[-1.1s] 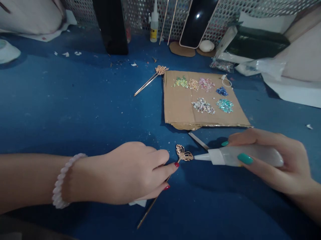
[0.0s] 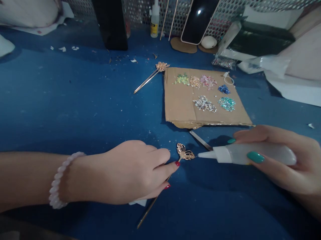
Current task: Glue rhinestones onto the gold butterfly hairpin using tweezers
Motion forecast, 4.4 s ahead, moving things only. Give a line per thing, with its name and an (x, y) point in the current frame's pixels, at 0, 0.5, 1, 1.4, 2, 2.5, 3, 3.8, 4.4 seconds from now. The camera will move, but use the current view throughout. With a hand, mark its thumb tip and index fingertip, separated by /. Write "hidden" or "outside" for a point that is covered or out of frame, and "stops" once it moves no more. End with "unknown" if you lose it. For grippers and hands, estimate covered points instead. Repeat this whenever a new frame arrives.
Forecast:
translucent glue bottle with yellow label: (252, 154) (250, 154) (239, 157) (235, 154) (305, 123) hidden outside (247, 150) (241, 177)
crumpled white tissue: (139, 201) (140, 201) (138, 200) (138, 198) (142, 183) (142, 160) (141, 156) (142, 157) (142, 159)
left hand: (168, 179)/(176, 165) (168, 180)/(177, 166) (166, 182)/(177, 165) (165, 181)/(175, 165) (167, 159)/(174, 156) (158, 123)/(164, 137) (154, 117)/(163, 131) (156, 120)/(164, 133) (156, 120)/(166, 133)
right hand: (246, 151)/(237, 148) (244, 152)/(236, 148) (240, 165)/(231, 141) (234, 163)/(233, 141) (290, 152)/(305, 111) unknown

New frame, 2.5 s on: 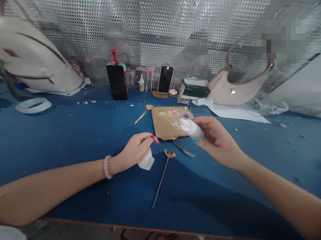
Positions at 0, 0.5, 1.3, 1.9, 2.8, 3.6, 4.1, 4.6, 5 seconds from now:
translucent glue bottle with yellow label: (192, 129) (203, 136) (192, 142) (194, 155) (242, 140) (219, 125) (215, 121) stops
crumpled white tissue: (146, 160) (146, 157) (146, 158) (147, 159) (147, 160) (146, 160) (146, 160) (147, 159) (151, 151)
left hand: (152, 137)/(156, 145) (150, 134)/(156, 142) (151, 136)/(156, 143) (151, 136)/(157, 143) (152, 135)/(157, 143) (152, 137)/(157, 143) (152, 137)/(157, 143) (152, 136)/(157, 142) (149, 140)/(154, 132)
right hand: (193, 136)/(190, 124) (204, 144)/(201, 132) (196, 149)/(192, 138) (201, 161)/(192, 152) (253, 146)/(232, 140) (220, 126)/(220, 120) (218, 120)/(213, 117) stops

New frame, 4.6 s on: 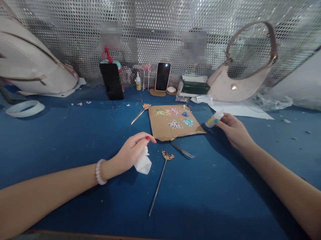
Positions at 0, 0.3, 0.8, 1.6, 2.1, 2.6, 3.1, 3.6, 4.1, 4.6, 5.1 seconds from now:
translucent glue bottle with yellow label: (214, 119) (215, 119) (273, 97) (170, 92) (172, 92) stops
crumpled white tissue: (143, 163) (147, 154) (149, 150) (150, 146) (150, 147) (150, 148) (145, 164) (148, 177) (153, 182) stops
curved metal tweezers: (182, 151) (182, 151) (182, 151) (182, 151) (182, 151) (182, 151) (182, 151) (184, 150) (196, 147) (188, 144) (229, 130)
left hand: (149, 138)/(154, 144) (145, 142)/(151, 134) (145, 144)/(150, 133) (146, 141)/(149, 134) (146, 142)/(150, 135) (145, 142)/(152, 136) (144, 150)/(148, 155) (150, 160)/(158, 168) (155, 168)/(164, 172) (160, 176)/(164, 176) (160, 173)/(163, 174)
right hand: (217, 117)/(213, 113) (217, 118)/(213, 113) (265, 94)/(271, 95) (169, 90)/(169, 88) unknown

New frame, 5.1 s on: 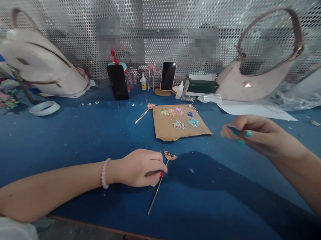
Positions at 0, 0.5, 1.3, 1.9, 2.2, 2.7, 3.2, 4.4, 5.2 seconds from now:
crumpled white tissue: (154, 183) (155, 182) (162, 171) (186, 149) (173, 136) (153, 133) (131, 140) (142, 140) hidden
curved metal tweezers: (237, 131) (231, 122) (223, 132) (228, 132) (236, 129) (229, 133) (222, 140) (212, 144) (212, 144)
left hand: (160, 173)/(164, 174) (160, 169)/(166, 172) (178, 156)/(182, 155) (205, 137)/(202, 144) (190, 122)/(191, 126) (170, 126)/(175, 119) (150, 138)/(157, 121) (156, 134)/(171, 121) (158, 154)/(195, 166)
right hand: (240, 131)/(238, 135) (240, 124)/(236, 125) (231, 131)/(229, 133) (234, 131)/(234, 133) (240, 127)/(238, 129) (235, 131)/(234, 133) (229, 135)/(228, 139) (217, 141)/(215, 141) (207, 165)/(203, 167)

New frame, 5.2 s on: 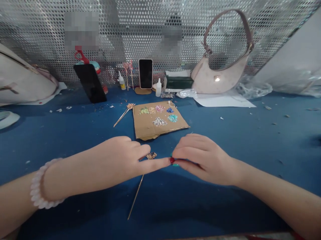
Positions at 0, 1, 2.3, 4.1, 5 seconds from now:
crumpled white tissue: hidden hidden (178, 213) (169, 183) (170, 193)
curved metal tweezers: (184, 138) (184, 138) (184, 138) (182, 142) (184, 163)
left hand: (132, 156)/(168, 162) (135, 165)/(166, 169) (167, 210)/(164, 209) (164, 195)/(163, 175) (170, 194)/(171, 172)
right hand: (176, 160)/(174, 162) (173, 167)/(177, 174) (165, 215)/(179, 218) (183, 135)/(186, 132) (181, 177)/(175, 161)

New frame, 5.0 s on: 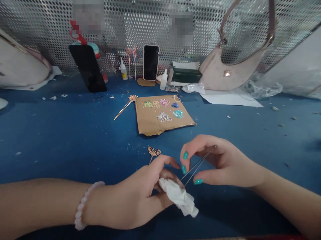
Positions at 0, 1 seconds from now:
crumpled white tissue: (179, 197) (175, 189)
curved metal tweezers: (199, 165) (191, 150)
left hand: (179, 198)/(180, 173) (171, 187)/(176, 169)
right hand: (194, 180)/(190, 164) (188, 158)/(189, 149)

